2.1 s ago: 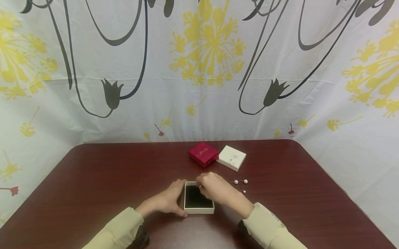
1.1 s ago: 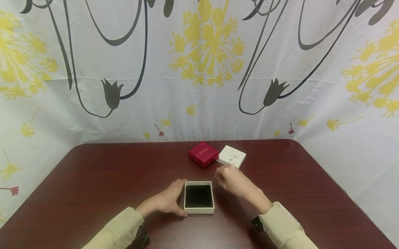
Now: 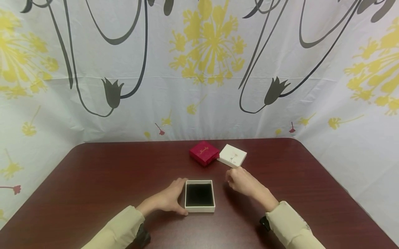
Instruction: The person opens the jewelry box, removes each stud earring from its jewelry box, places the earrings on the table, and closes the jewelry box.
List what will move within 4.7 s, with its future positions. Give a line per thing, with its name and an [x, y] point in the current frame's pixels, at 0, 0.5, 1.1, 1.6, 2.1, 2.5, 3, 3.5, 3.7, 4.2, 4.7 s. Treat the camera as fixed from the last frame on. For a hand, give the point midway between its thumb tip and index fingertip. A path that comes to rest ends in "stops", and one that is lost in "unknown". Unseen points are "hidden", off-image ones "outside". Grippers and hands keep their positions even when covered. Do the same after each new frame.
right hand: [233, 182] [235, 184] [236, 185] [237, 186] [239, 186] [239, 186] [235, 174] [235, 160] [236, 158] [237, 160] [240, 163]

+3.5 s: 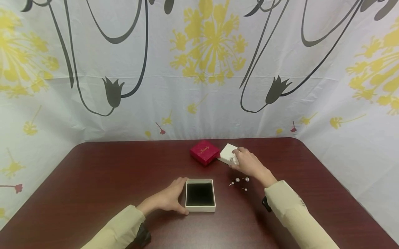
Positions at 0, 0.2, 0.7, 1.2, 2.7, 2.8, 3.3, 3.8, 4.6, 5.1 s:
white jewelry box lid: [232, 155] [232, 155] [232, 155] [233, 156] [238, 158] [236, 158] [229, 159] [220, 167] [206, 183] [203, 189]
right hand: [235, 159] [237, 158] [238, 159] [241, 162] [247, 162] [246, 162] [238, 163] [229, 170] [215, 184] [212, 189]

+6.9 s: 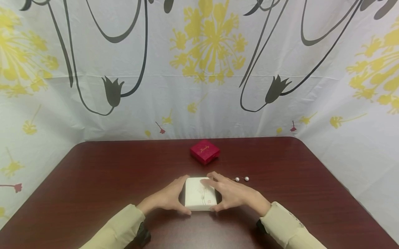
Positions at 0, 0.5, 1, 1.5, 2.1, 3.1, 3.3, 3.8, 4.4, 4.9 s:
white jewelry box lid: [201, 193] [201, 194] [201, 193] [201, 193] [201, 193] [197, 190] [191, 186] [179, 174] [173, 163] [170, 157]
white jewelry box base with black lining: hidden hidden hidden hidden hidden [197, 195] [191, 191] [179, 178] [173, 167] [170, 161]
left hand: [194, 193] [195, 196] [195, 196] [194, 196] [193, 194] [192, 192] [187, 188] [176, 178] [170, 168] [169, 163]
right hand: [210, 196] [209, 197] [209, 197] [208, 197] [208, 196] [206, 191] [201, 185] [193, 173] [188, 165] [186, 161]

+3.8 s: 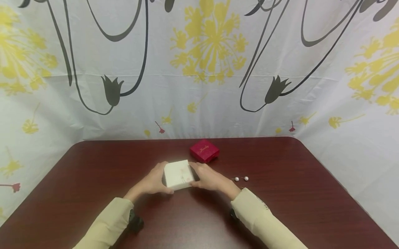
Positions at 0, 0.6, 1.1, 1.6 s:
white jewelry box lid: [179, 174] [173, 163] [170, 157] [171, 157]
white jewelry box base with black lining: [180, 178] [173, 167] [170, 161] [171, 161]
left hand: [175, 178] [170, 168] [168, 163] [169, 163]
right hand: [193, 173] [188, 165] [186, 161] [186, 162]

